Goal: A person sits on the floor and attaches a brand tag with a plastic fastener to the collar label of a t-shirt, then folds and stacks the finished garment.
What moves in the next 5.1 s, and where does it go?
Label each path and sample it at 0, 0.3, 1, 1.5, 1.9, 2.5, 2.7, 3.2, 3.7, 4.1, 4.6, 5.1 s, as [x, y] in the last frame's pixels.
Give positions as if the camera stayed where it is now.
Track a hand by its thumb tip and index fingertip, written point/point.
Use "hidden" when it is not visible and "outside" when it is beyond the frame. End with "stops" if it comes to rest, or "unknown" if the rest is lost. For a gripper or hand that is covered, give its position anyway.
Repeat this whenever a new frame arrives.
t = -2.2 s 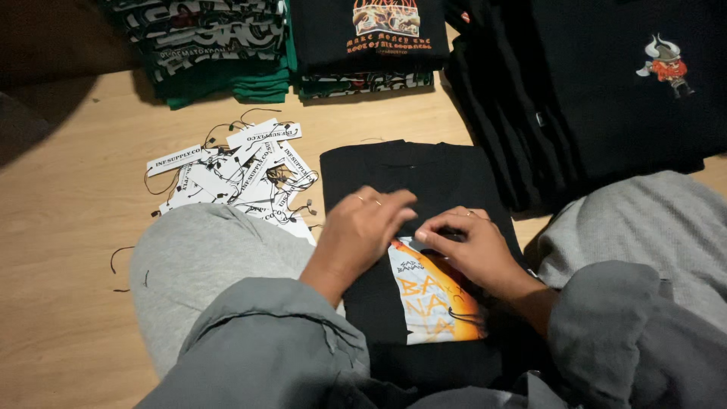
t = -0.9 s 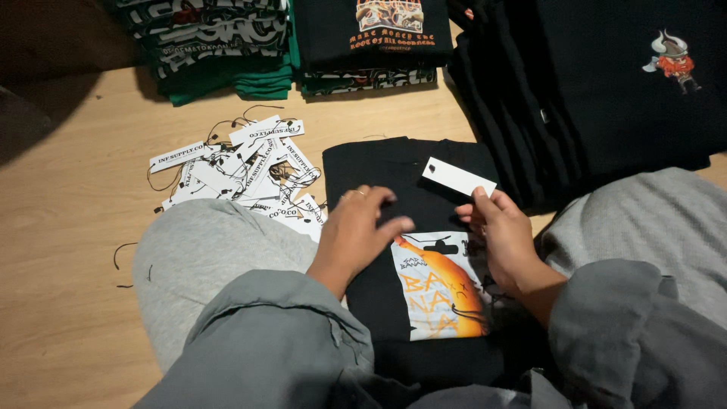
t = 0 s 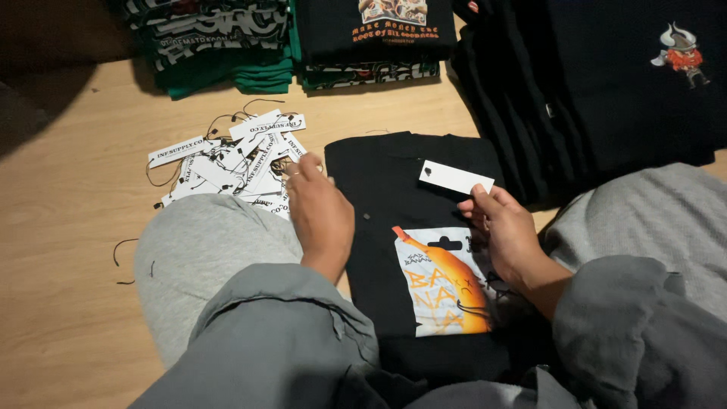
white brand tag: [457, 178] [456, 179] [384, 229] [382, 239] [388, 247] stops
black string tag fastener: [406, 158] [406, 158] [406, 158] [406, 158] [406, 158] [407, 155] [417, 152] [441, 185] [436, 180] [436, 174] [434, 175] [431, 180]
left hand: [327, 183]/[317, 165] [353, 173]/[360, 186] [359, 170]/[369, 174] [343, 164]/[343, 167] [361, 183]/[356, 179] [399, 188]/[393, 191] [400, 186]/[397, 188] [434, 186]/[430, 186] [429, 181]/[427, 180] [424, 172]/[418, 175] [422, 172]/[420, 175] [420, 176]/[419, 178]
right hand: [476, 188]/[472, 190] [475, 189]/[471, 190] [417, 248]/[403, 238] [402, 265]/[398, 239] [427, 194]/[425, 172] [424, 165]/[417, 156] [426, 153]/[425, 155] [442, 187]/[445, 185] [439, 181]/[442, 175] [440, 179]/[444, 175] [439, 178]/[439, 176] [436, 184]/[439, 181]

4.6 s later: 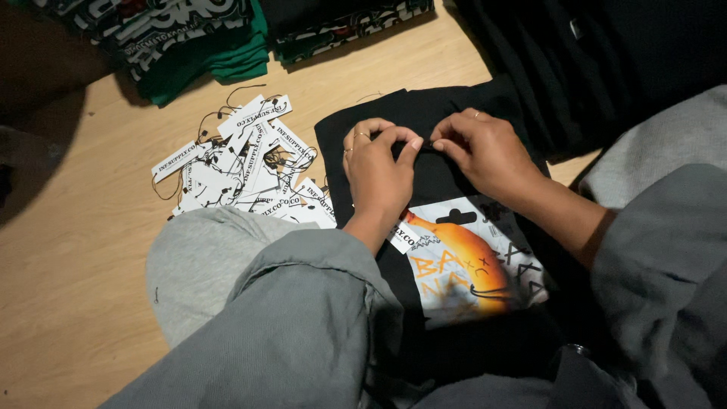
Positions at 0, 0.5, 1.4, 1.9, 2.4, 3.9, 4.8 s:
left hand: [414, 141]/[413, 144] [412, 146]/[412, 147] [421, 151]/[425, 145] [417, 149]/[422, 145] [422, 148]/[424, 144] [425, 151]/[428, 147] [424, 150]/[413, 134]

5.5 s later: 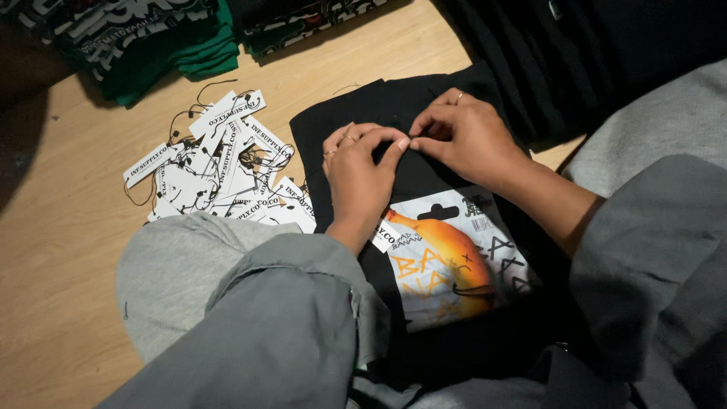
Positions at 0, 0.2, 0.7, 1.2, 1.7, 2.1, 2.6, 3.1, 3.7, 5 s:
black string tag fastener: [410, 140] [412, 140] [408, 141] [409, 138] [408, 139] [407, 139] [409, 138] [414, 136] [412, 137] [391, 127]
left hand: [402, 142]/[402, 142] [406, 147]/[402, 144] [404, 148]/[401, 150] [402, 147]/[398, 142] [402, 148]/[401, 143] [403, 147]/[401, 144] [402, 149]/[404, 141] [405, 146]/[404, 141] [405, 144]/[406, 141] [370, 119]/[380, 114]
right hand: [417, 144]/[416, 133] [417, 144]/[416, 132] [418, 141]/[417, 133] [416, 136]/[413, 132] [416, 140]/[416, 131] [417, 141]/[416, 135] [418, 142]/[418, 132] [422, 139]/[418, 131] [420, 141]/[419, 133] [512, 40]/[525, 49]

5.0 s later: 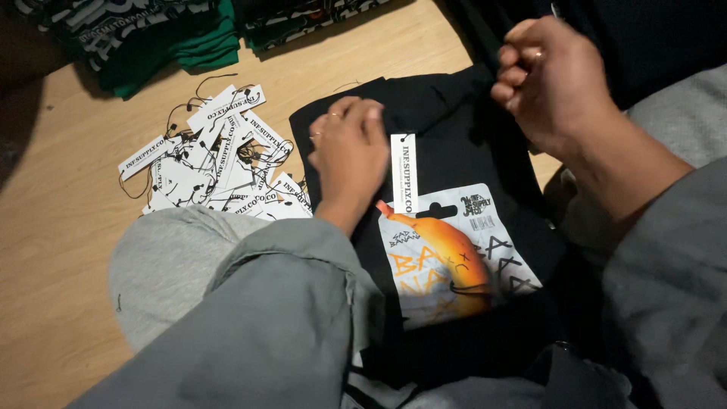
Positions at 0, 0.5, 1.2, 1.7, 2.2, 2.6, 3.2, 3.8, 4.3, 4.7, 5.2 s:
white brand tag: [404, 175] [404, 175] [397, 148] [392, 144] [388, 145] [386, 144] [393, 142] stops
left hand: [372, 115]/[382, 111] [366, 127]/[357, 120] [439, 192]/[400, 135] [411, 161]/[399, 134] [398, 149]/[393, 131] [395, 149]/[392, 128] [408, 158]/[400, 136] [422, 170]/[401, 136] [409, 156]/[398, 135] stops
right hand: [516, 39]/[528, 48] [436, 132]/[425, 108] [437, 131]/[435, 120] [455, 108]/[437, 101] [407, 156]/[404, 139] [404, 162]/[404, 136] [409, 161]/[398, 108] [427, 126]/[425, 115] [413, 161]/[418, 144] [408, 159]/[423, 137] [405, 160]/[427, 153]

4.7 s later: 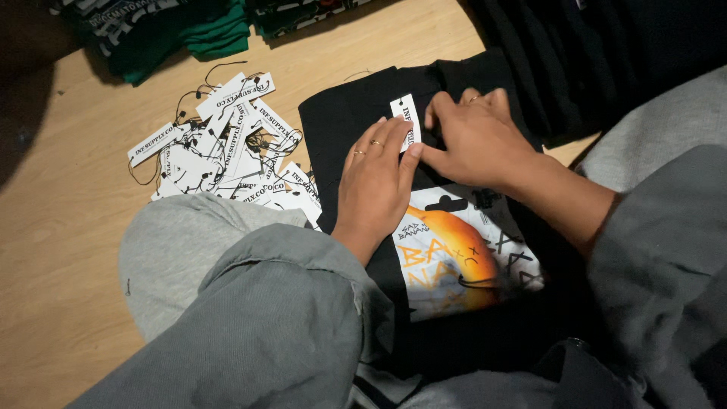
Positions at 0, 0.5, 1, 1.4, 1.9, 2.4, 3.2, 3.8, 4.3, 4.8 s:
left hand: [418, 143]/[409, 124] [418, 142]/[409, 126] [414, 142]/[408, 125] [412, 141]/[409, 120] [409, 139]/[407, 117] [422, 148]/[414, 122] [419, 144]/[413, 124] [422, 153]/[415, 124] [421, 153]/[420, 119] [399, 173]/[386, 140]
right hand: [419, 149]/[435, 128] [416, 151]/[438, 144] [413, 148]/[436, 130] [410, 145]/[425, 142] [416, 147]/[424, 103] [423, 148]/[429, 135] [418, 144]/[429, 145] [442, 132]/[437, 100] [447, 107]/[444, 76] [457, 150]/[458, 109]

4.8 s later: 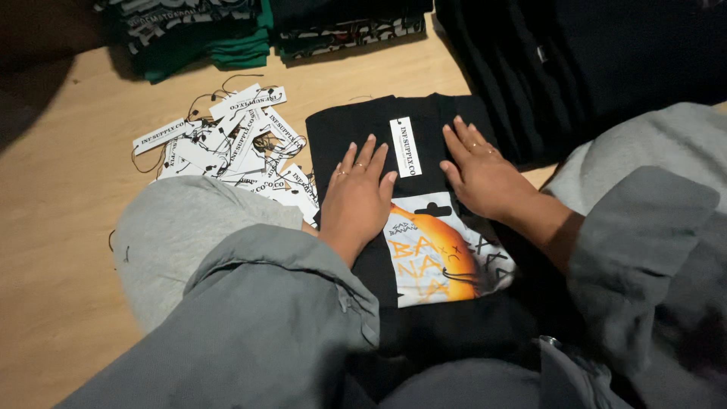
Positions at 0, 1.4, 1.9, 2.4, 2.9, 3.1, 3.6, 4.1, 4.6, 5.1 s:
left hand: [393, 174]/[383, 147] [333, 175]/[310, 156] [284, 150]/[261, 144] [330, 166]/[311, 166] [318, 164]/[307, 163] [327, 152]/[304, 159] [320, 157]/[307, 152] [321, 158]/[310, 151] [317, 156]/[304, 148] [336, 160]/[318, 155]
right hand: [443, 163]/[445, 130] [478, 160]/[505, 142] [480, 161]/[502, 142] [482, 161]/[509, 147] [479, 154]/[491, 132] [467, 148]/[494, 109] [460, 163]/[433, 137] [454, 161]/[493, 143] [450, 161]/[449, 132] [475, 148]/[504, 127]

